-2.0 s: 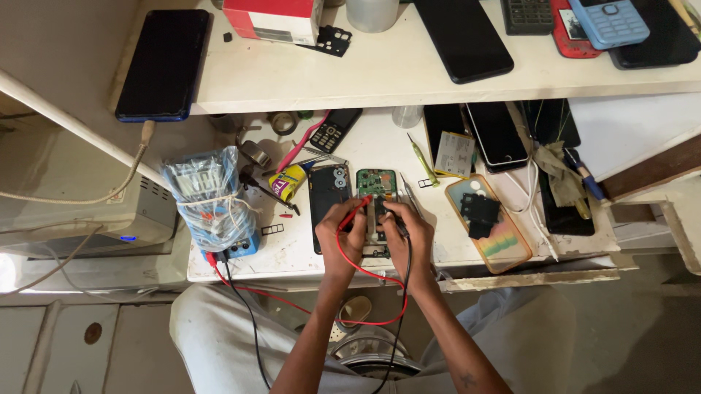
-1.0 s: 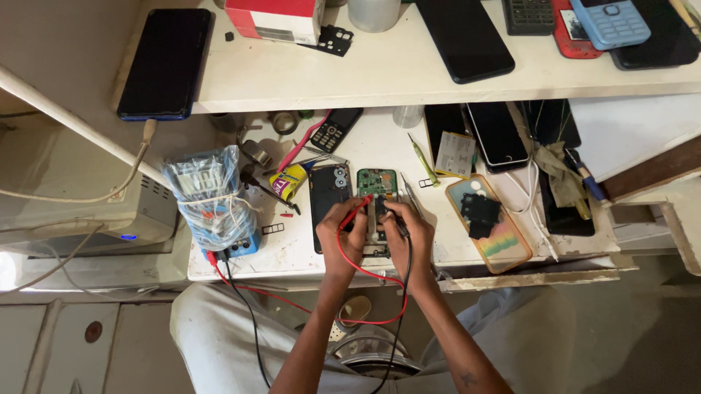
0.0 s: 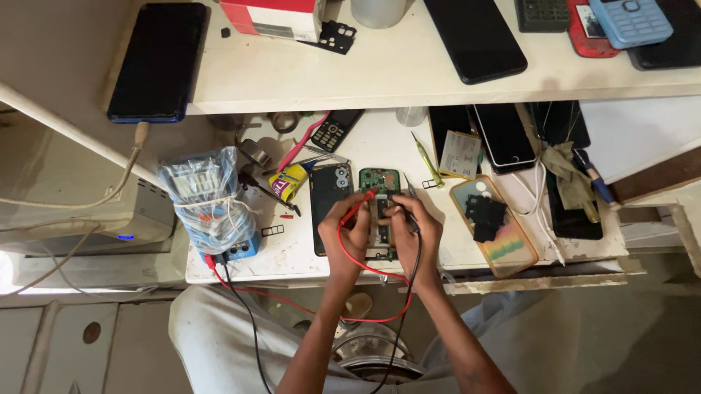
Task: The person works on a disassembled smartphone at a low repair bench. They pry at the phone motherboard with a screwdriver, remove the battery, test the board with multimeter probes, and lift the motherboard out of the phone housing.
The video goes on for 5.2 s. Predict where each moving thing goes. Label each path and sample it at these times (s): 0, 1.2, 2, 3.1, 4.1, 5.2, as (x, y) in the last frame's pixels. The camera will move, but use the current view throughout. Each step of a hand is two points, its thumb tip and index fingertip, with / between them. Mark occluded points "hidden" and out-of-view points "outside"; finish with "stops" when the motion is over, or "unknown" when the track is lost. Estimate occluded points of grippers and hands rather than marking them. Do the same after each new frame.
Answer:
black multimeter probe: (407, 216) (397, 220) (391, 214) (393, 221) (396, 220) (401, 220)
left hand: (362, 205)/(361, 196) (350, 201)/(349, 193) (349, 203)/(348, 196) (348, 211)/(347, 205) stops
right hand: (397, 211)/(393, 198) (390, 216)/(390, 199) (380, 209)/(379, 195) (381, 215)/(381, 208) (385, 214)/(379, 206) (389, 210)/(381, 203)

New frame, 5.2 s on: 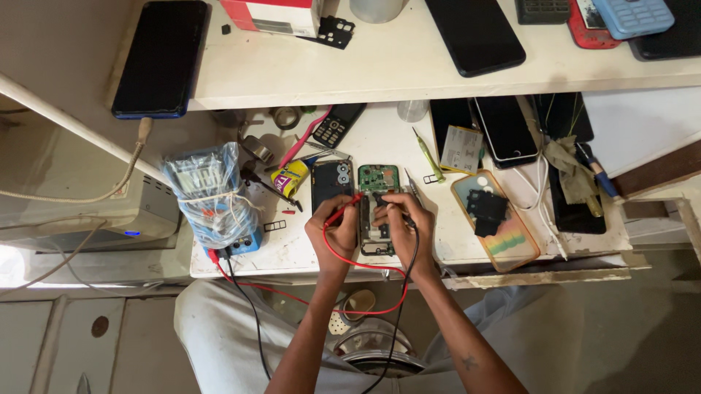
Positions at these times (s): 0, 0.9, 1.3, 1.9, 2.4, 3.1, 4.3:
red multimeter probe: (344, 208) (343, 208) (342, 209) (343, 208) (344, 208) (343, 207) (364, 318)
black multimeter probe: (403, 216) (403, 215) (402, 215) (402, 215) (402, 215) (403, 214) (388, 316)
left hand: (349, 206)/(348, 202) (349, 206)/(349, 201) (348, 205)/(348, 200) (347, 206)/(348, 201) (348, 205)/(349, 200) (349, 205)/(349, 200) (363, 308)/(354, 287)
right hand: (391, 206)/(383, 199) (390, 206)/(382, 199) (390, 205)/(382, 199) (390, 205)/(381, 200) (389, 205)/(381, 199) (390, 205)/(381, 198) (375, 317)/(368, 300)

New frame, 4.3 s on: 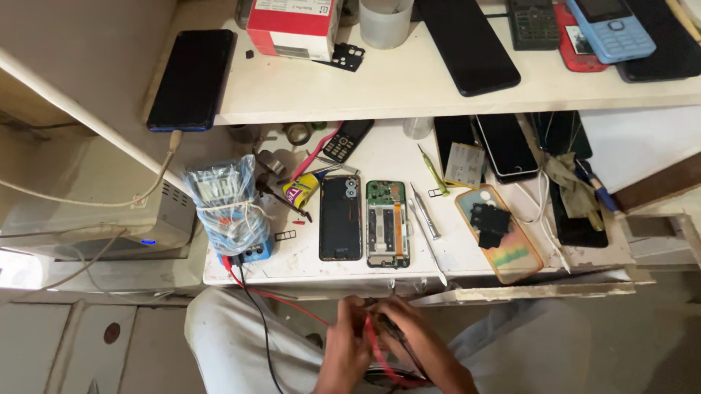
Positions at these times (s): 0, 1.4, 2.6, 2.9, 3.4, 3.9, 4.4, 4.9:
silver precision screwdriver: (425, 213) (425, 213) (425, 213) (425, 213) (422, 208) (434, 191) (409, 184) (412, 180)
left hand: (369, 322)/(361, 301) (237, 225)/(231, 235) (364, 260)/(354, 240) (391, 249)/(377, 215) (390, 251)/(375, 217) (390, 256)/(373, 231) stops
right hand: (381, 332)/(375, 314) (376, 325)/(380, 323) (379, 317)/(386, 324) (429, 237)/(438, 236) (427, 219)/(438, 221) (437, 208)/(430, 202) (396, 206)/(396, 198) (421, 199)/(414, 187)

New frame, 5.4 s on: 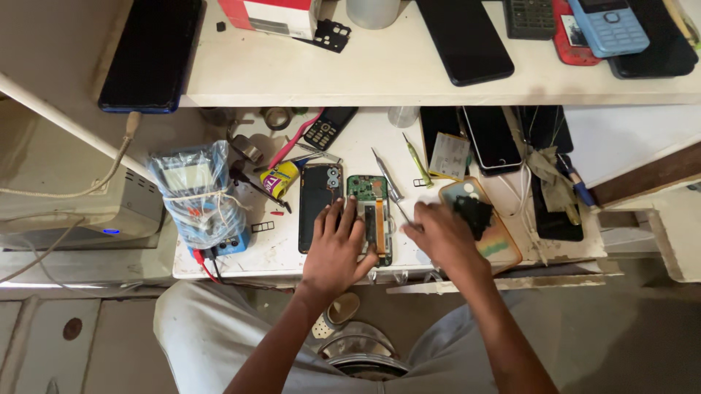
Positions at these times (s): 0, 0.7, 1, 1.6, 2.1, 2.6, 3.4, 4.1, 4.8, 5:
flat metal pry tool: (413, 228) (411, 233) (407, 234) (418, 229) (416, 222) (394, 224) (396, 228) (398, 229) (382, 240) (380, 240)
right hand: (404, 227)/(423, 226) (405, 230)/(420, 233) (401, 233)/(418, 234) (416, 228)/(417, 233) (399, 216)/(401, 216) (382, 218)/(383, 218) (388, 223)/(390, 222) (390, 217)/(394, 218) (377, 237)/(382, 233) (376, 239)/(382, 233)

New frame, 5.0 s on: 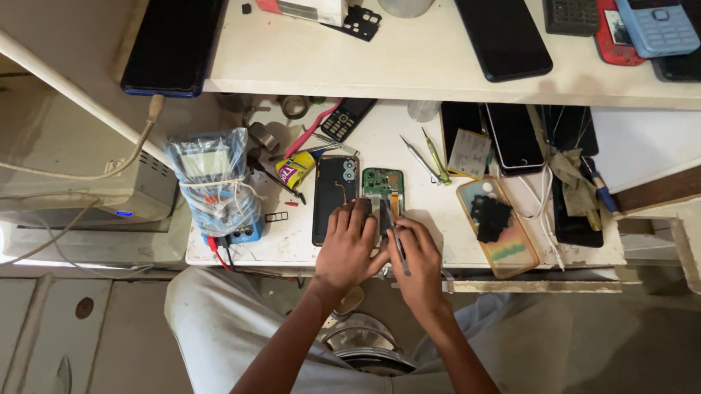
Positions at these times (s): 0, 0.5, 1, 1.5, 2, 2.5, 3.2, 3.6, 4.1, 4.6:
green phone motherboard: (383, 182) (383, 182) (383, 179) (383, 178) (388, 176) (386, 168) (364, 159) (362, 163) (376, 155) (372, 144)
left hand: (389, 245)/(371, 214) (388, 245)/(371, 214) (387, 246)/(370, 214) (383, 237)/(369, 205) (373, 198)/(368, 167) (366, 192)/(369, 164) (352, 167)/(360, 172) (352, 173)/(361, 172) (361, 162)/(368, 159) (359, 152)/(369, 135)
right hand: (389, 234)/(396, 228) (392, 238)/(392, 216) (394, 229)/(395, 202) stops

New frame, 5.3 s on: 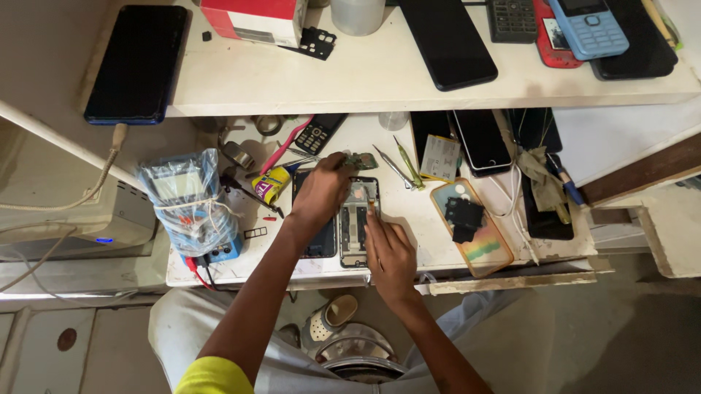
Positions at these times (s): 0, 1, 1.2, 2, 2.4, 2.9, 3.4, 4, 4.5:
flat metal pry tool: (376, 250) (376, 247) (378, 244) (415, 238) (412, 239) (400, 220) (397, 219) hidden hidden
left hand: (348, 181)/(354, 169) (344, 209)/(340, 190) (349, 227)/(343, 197) (348, 225)/(341, 195) (350, 225)/(344, 200) stops
right hand: (368, 232)/(370, 211) (368, 228)/(372, 206) (370, 228)/(371, 205) (407, 236)/(407, 220) (406, 240)/(405, 222) (400, 231)/(392, 208) (407, 228)/(389, 214) (371, 205)/(373, 198) (371, 205)/(373, 196)

